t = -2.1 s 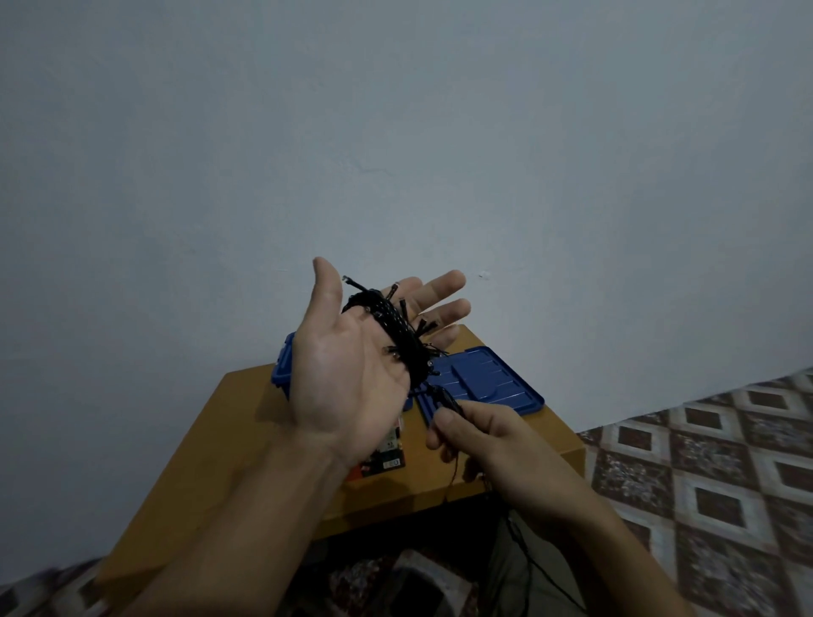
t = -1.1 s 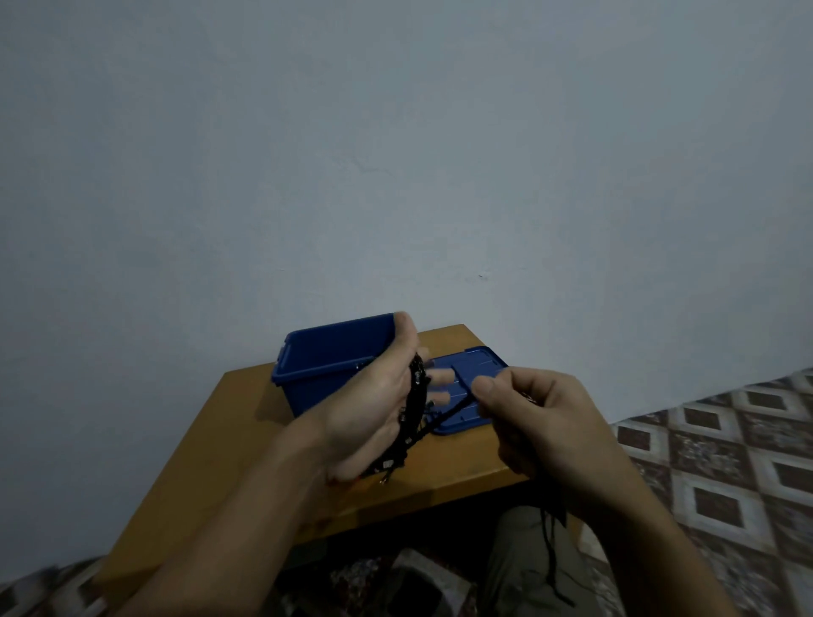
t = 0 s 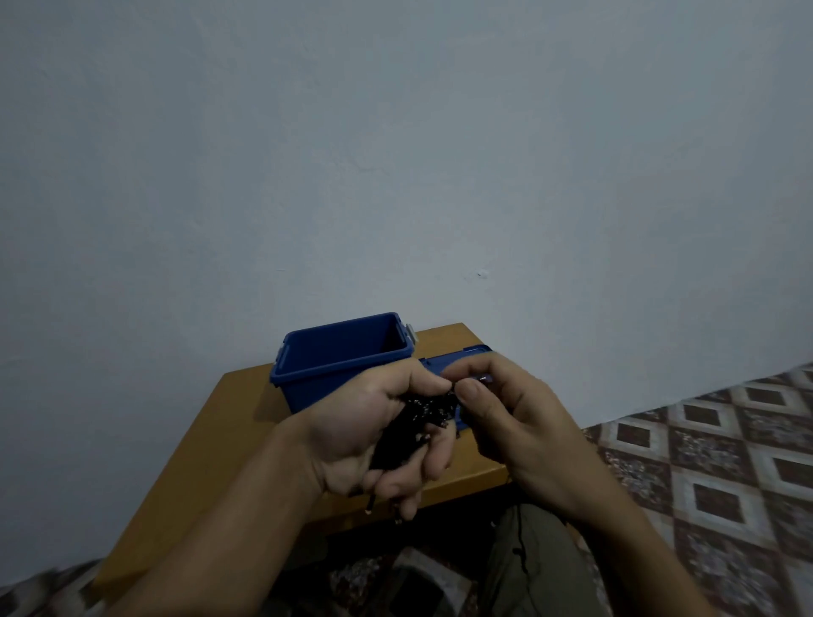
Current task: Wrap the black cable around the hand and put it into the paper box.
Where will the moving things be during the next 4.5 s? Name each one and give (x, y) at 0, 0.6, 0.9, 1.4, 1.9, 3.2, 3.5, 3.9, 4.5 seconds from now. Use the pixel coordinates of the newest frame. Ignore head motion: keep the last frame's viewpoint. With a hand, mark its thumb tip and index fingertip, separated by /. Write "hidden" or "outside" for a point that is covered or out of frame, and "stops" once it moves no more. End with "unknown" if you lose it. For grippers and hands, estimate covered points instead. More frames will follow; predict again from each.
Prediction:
black string-light cable: (409, 426) (396, 400) (385, 378) (373, 356) (395, 346) (413, 431) (415, 427) (404, 417) (396, 408)
left hand: (457, 386)/(439, 474) (430, 356)/(421, 438) (379, 300)/(431, 387) (321, 274)/(414, 312) (337, 277)/(409, 286) (445, 352)/(449, 435) (447, 360)/(441, 471) (446, 348)/(408, 454) (433, 357)/(392, 445)
right hand: (461, 381)/(444, 383) (467, 387)/(455, 389) (456, 397)/(445, 424) (437, 418)/(417, 443) (433, 429)/(419, 449) (444, 410)/(466, 446) (447, 421)/(445, 439) (452, 390)/(444, 381) (442, 390)/(434, 384)

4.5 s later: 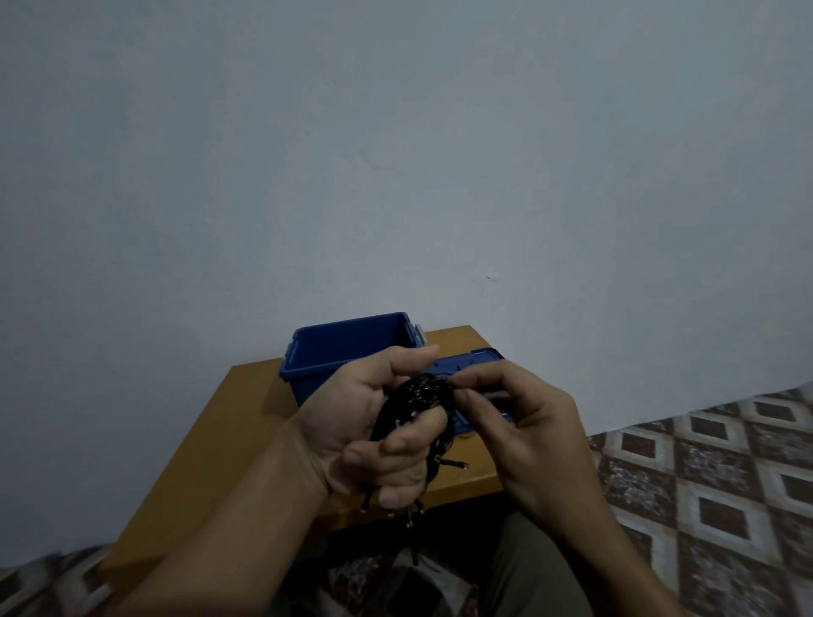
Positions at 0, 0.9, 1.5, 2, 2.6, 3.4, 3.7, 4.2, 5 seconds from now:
black string-light cable: (413, 407) (382, 395) (354, 379) (338, 372) (328, 374) (314, 383) (322, 378) (335, 371) (347, 378)
left hand: (452, 358)/(410, 444) (403, 337)/(380, 432) (378, 320)/(373, 419) (355, 309)/(348, 409) (361, 324)/(356, 406) (355, 332)/(335, 419) (353, 311)/(343, 408) (356, 316)/(343, 388) (365, 342)/(362, 375)
right hand: (458, 392)/(450, 386) (425, 381)/(396, 365) (389, 373)/(367, 341) (365, 366)/(340, 344) (362, 371)/(331, 345) (347, 390)/(323, 376) (356, 381)/(340, 372) (349, 378)/(335, 359) (371, 369)/(361, 371)

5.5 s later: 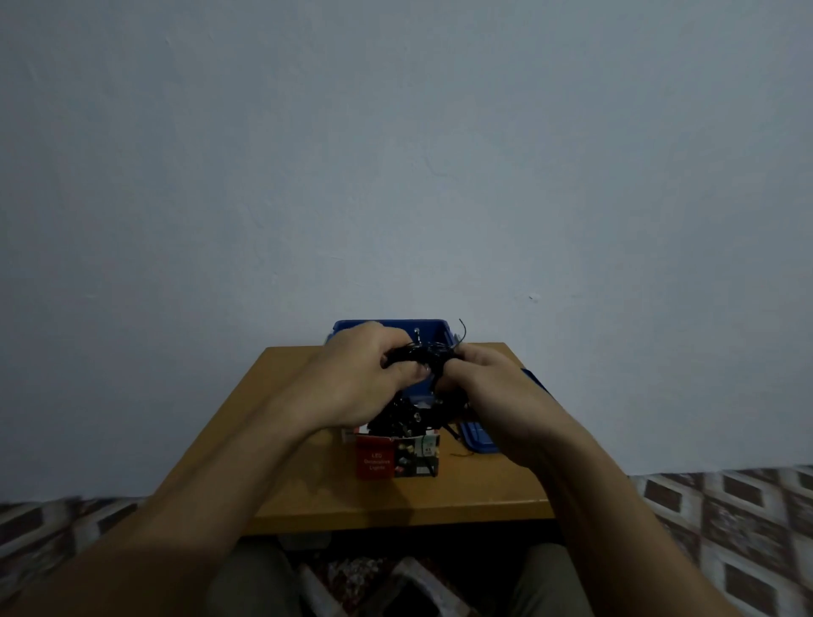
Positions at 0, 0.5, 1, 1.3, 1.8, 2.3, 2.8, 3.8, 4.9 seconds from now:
black string-light cable: (414, 379) (402, 377) (389, 363) (388, 361) (394, 359) (403, 397) (403, 421) (399, 424) (395, 422)
left hand: (426, 360)/(415, 374) (403, 363)/(388, 376) (390, 349)/(374, 361) (388, 348)/(373, 364) (392, 348)/(380, 365) (398, 386)/(397, 401) (397, 420)/(388, 416) (392, 424)/(390, 410) (394, 431)/(393, 433)
right hand: (437, 379)/(422, 376) (416, 373)/(414, 367) (405, 361)/(404, 355) (404, 362)/(401, 354) (405, 353)/(403, 342) (416, 389)/(414, 384) (414, 419)/(404, 411) (412, 418)/(409, 419) (425, 426)/(430, 421)

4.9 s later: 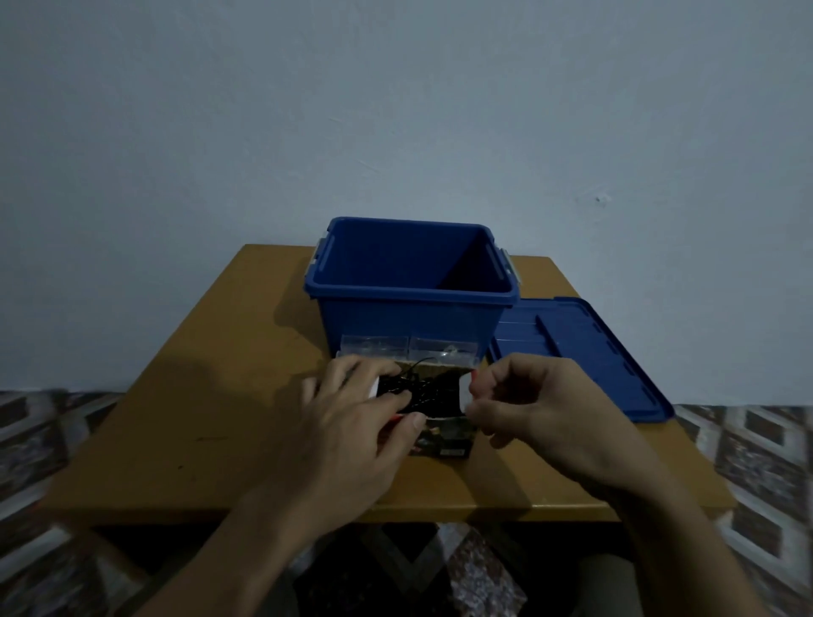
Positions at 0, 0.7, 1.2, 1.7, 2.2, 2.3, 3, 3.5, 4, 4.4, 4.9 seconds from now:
black string-light cable: (418, 393) (421, 393) (433, 393) (433, 395) (426, 395) (419, 395) (417, 400) (430, 393) (428, 402) (418, 405) (421, 440)
red and black paper box: (428, 427) (428, 427) (428, 427) (428, 427) (428, 427) (428, 427) (428, 427) (428, 427) (428, 427) (414, 433) (419, 473)
left hand: (418, 410)/(412, 400) (389, 383)/(392, 362) (425, 403)/(437, 381) (424, 401)/(431, 406) (405, 404)/(421, 384) (384, 389)/(399, 369) (433, 400)/(442, 377) (429, 417)/(438, 404) (399, 394)/(408, 388) (361, 369)/(362, 403) (364, 403)/(371, 438)
right hand: (468, 409)/(475, 401) (457, 382)/(463, 375) (462, 376)/(455, 367) (511, 378)/(513, 402) (445, 383)/(429, 380) (458, 373)/(439, 384) (436, 391)/(421, 377) (455, 406)/(451, 413) (456, 382)/(476, 378) (466, 375)/(474, 385) (464, 407)/(474, 427)

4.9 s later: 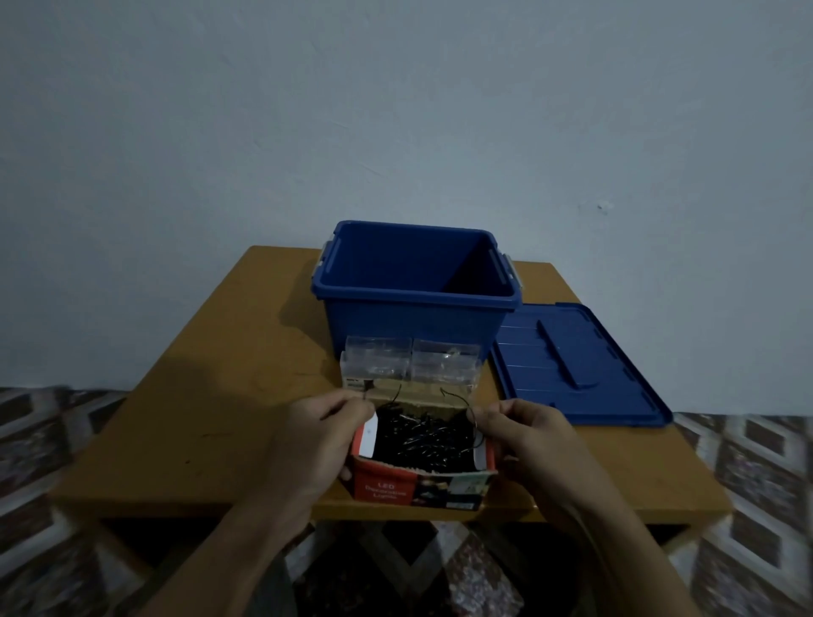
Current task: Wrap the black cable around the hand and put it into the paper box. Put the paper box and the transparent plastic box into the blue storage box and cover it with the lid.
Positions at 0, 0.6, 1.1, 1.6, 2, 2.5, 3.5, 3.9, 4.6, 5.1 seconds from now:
red and black paper box: (422, 471) (432, 473) (432, 431) (431, 430) (431, 431) (431, 432) (426, 431) (423, 303) (404, 265) (391, 272)
left hand: (368, 402)/(376, 436) (378, 394)/(389, 411) (363, 379)/(383, 372) (376, 396)/(388, 375) (382, 417)/(366, 410) (384, 424)/(381, 407) (367, 393)/(374, 407) (361, 267)/(365, 288) (381, 228)/(373, 240) (368, 189)/(374, 202)
right hand: (467, 407)/(476, 428) (485, 405)/(485, 413) (504, 389)/(488, 402) (491, 420)/(493, 405) (506, 424)/(493, 411) (501, 418)/(488, 430) (481, 400)/(482, 422) (491, 278)/(494, 309) (438, 251)/(438, 263) (456, 233)/(450, 250)

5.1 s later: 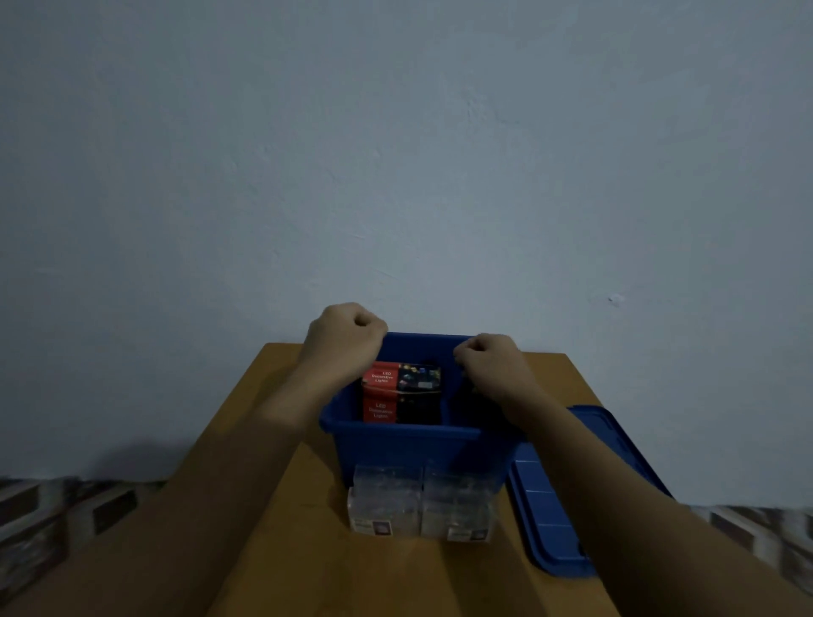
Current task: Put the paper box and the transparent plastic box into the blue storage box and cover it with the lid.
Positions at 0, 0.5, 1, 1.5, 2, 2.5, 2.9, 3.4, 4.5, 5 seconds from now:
small transparent plastic box: (457, 518) (457, 518) (464, 520) (466, 530) (400, 555) (385, 545) (384, 543) (383, 538) (407, 578) (470, 568)
small transparent plastic box: (384, 513) (384, 513) (384, 513) (384, 513) (384, 513) (384, 513) (384, 513) (385, 507) (407, 544) (470, 536)
small transparent plastic box: (387, 480) (387, 480) (387, 480) (387, 480) (387, 480) (387, 480) (387, 480) (388, 479) (408, 511) (467, 506)
left hand: (376, 322)/(383, 332) (386, 432)/(393, 437) (448, 513)/(442, 478) (463, 531)/(461, 505) (382, 553)/(389, 532) (370, 544)/(355, 485) (373, 543)/(360, 477) (362, 533)/(382, 481) (391, 564)/(401, 505) (448, 559)/(442, 481)
right hand: (465, 353)/(460, 368) (537, 439)/(526, 434) (492, 519)/(493, 505) (497, 539)/(497, 534) (429, 560)/(429, 552) (407, 554)/(420, 511) (401, 556)/(418, 498) (395, 559)/(413, 498) (419, 593)/(437, 495) (471, 592)/(490, 499)

